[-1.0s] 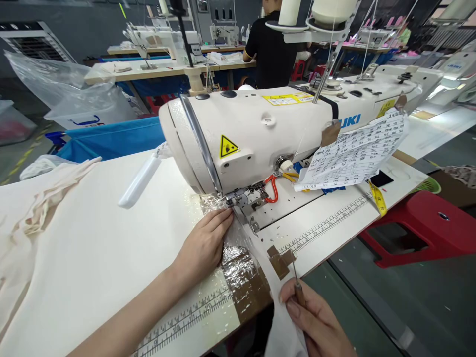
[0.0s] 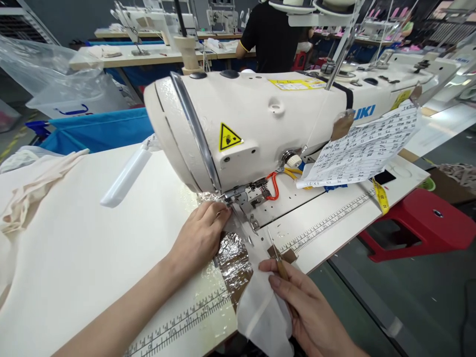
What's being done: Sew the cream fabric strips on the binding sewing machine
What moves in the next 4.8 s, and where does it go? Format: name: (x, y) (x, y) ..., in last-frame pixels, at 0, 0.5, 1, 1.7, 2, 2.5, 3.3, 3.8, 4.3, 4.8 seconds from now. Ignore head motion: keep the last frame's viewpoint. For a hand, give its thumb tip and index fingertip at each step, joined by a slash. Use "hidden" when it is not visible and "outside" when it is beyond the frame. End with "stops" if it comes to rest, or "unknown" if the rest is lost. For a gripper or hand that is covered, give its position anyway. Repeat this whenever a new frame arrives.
wooden-handled awl: (281, 266) (274, 248) (263, 246) (247, 267) (243, 279) (256, 223) (252, 219) (258, 227) stops
sheer white fabric piece: (260, 293) (252, 277) (245, 266) (234, 265) (231, 263) (233, 240) stops
left hand: (219, 220)/(235, 211) (219, 219)/(235, 210) (221, 223)/(234, 215) (227, 221)/(234, 212) (221, 210)/(226, 212) (223, 208)/(226, 211) (224, 211)/(225, 213) (222, 210)/(221, 213) stops
right hand: (270, 272)/(261, 270) (262, 255)/(254, 252) (258, 247)/(248, 244) (244, 273)/(226, 261) (242, 282)/(231, 263) (255, 234)/(245, 227) stops

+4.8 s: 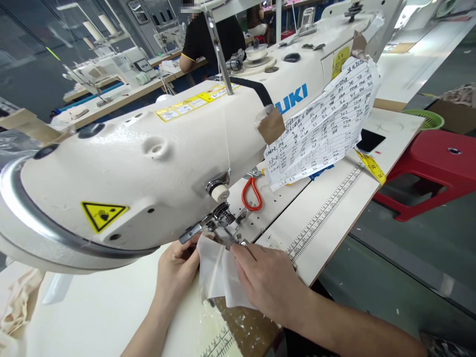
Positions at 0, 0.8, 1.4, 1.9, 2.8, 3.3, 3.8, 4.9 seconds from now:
wooden-handled awl: (246, 247) (245, 246) (244, 246) (244, 246) (275, 327) (267, 309) (259, 295) (244, 286)
sheer white fabric piece: (219, 272) (219, 271) (220, 271) (220, 274) (248, 322) (248, 314) (245, 303) (222, 284)
left hand: (204, 242)/(206, 244) (203, 244)/(205, 245) (206, 243)/(207, 241) (203, 244)/(210, 242) (215, 276)/(225, 247) (218, 270)/(221, 240) (224, 282)/(225, 247) (200, 265)/(211, 242)
right hand: (241, 260)/(231, 251) (241, 260)/(231, 249) (240, 259)/(231, 247) (241, 256)/(231, 245) (290, 332)/(265, 317) (280, 314)/(259, 301) (270, 300)/(252, 286) (246, 293)/(234, 282)

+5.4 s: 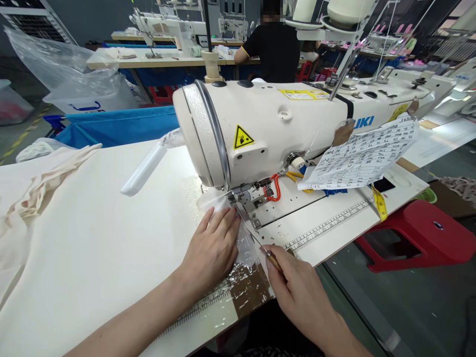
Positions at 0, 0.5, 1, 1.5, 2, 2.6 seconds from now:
wooden-handled awl: (270, 256) (281, 256) (282, 255) (272, 255) (247, 226) (244, 224)
sheer white fabric piece: (242, 238) (232, 221) (225, 210) (211, 200) (208, 194) (206, 188)
left hand: (234, 237)/(241, 218) (232, 240)/(242, 221) (238, 243)/(242, 220) (234, 232)/(237, 212) (231, 228)/(237, 211) (227, 223)/(232, 208)
right hand: (271, 260)/(258, 252) (276, 257)/(265, 252) (277, 258)/(267, 250) (267, 256)/(257, 248) (241, 245)/(233, 235) (244, 242)/(234, 225)

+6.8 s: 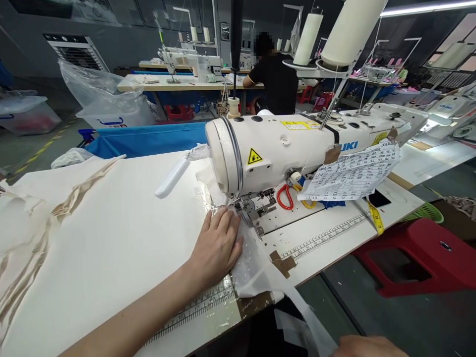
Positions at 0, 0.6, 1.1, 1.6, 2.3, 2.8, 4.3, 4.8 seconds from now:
wooden-handled awl: hidden hidden (316, 316) (296, 289) (287, 290) (282, 293) (260, 252) (258, 227)
sheer white fabric piece: (257, 270) (261, 262) (268, 267) (265, 265) (256, 274) (254, 269) (247, 246) (248, 252)
left hand: (241, 235)/(241, 217) (246, 243)/(245, 224) (247, 243)/(246, 225) (241, 235)/(243, 221) (235, 233)/(241, 217) (238, 236)/(244, 221) (235, 217)/(239, 218) (238, 217)/(238, 216)

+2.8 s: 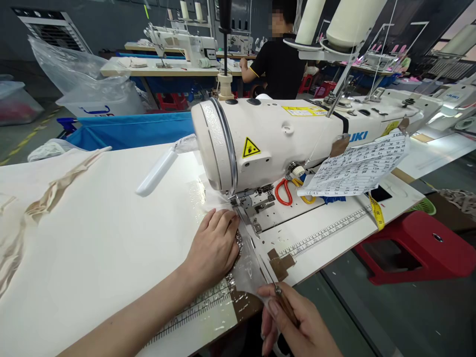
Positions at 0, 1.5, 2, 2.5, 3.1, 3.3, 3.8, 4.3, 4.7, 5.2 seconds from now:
wooden-handled awl: (280, 296) (257, 252) (255, 225) (253, 224) (252, 224) (251, 236) (278, 317) (281, 302) (283, 292) (280, 278)
sheer white fabric piece: (251, 270) (244, 246) (244, 252) (243, 252) (243, 252) (245, 255) (258, 280) (266, 295) (264, 302) (259, 295)
left hand: (234, 235)/(241, 218) (231, 214)/(235, 216) (233, 215)/(234, 214) (232, 214)/(233, 212) (232, 213)/(229, 215) (232, 217)/(239, 217) (229, 228)/(241, 218) (228, 233)/(242, 219) (224, 231)/(242, 217) (226, 222)/(242, 217)
right hand: (268, 297)/(254, 297) (256, 274)/(247, 267) (256, 241)/(249, 225) (253, 241)/(246, 224) (252, 240)/(246, 225) (259, 247)/(252, 239) (291, 326)/(268, 311) unknown

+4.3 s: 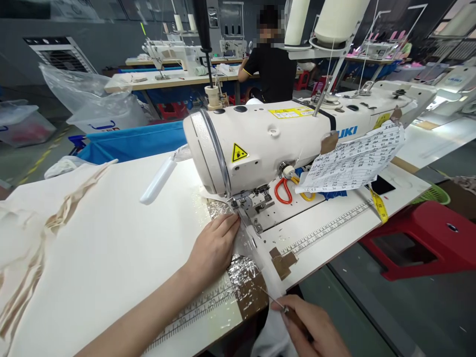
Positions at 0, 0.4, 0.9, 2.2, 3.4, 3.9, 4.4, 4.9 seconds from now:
wooden-handled awl: (284, 299) (285, 289) (282, 275) (258, 247) (254, 231) (254, 231) (252, 229) (256, 225)
sheer white fabric piece: (269, 293) (266, 299) (261, 293) (245, 269) (239, 247) stops
left hand: (229, 234)/(243, 220) (226, 232)/(242, 218) (227, 224)/(243, 218) (230, 227)/(238, 215) (233, 210)/(233, 216) stops

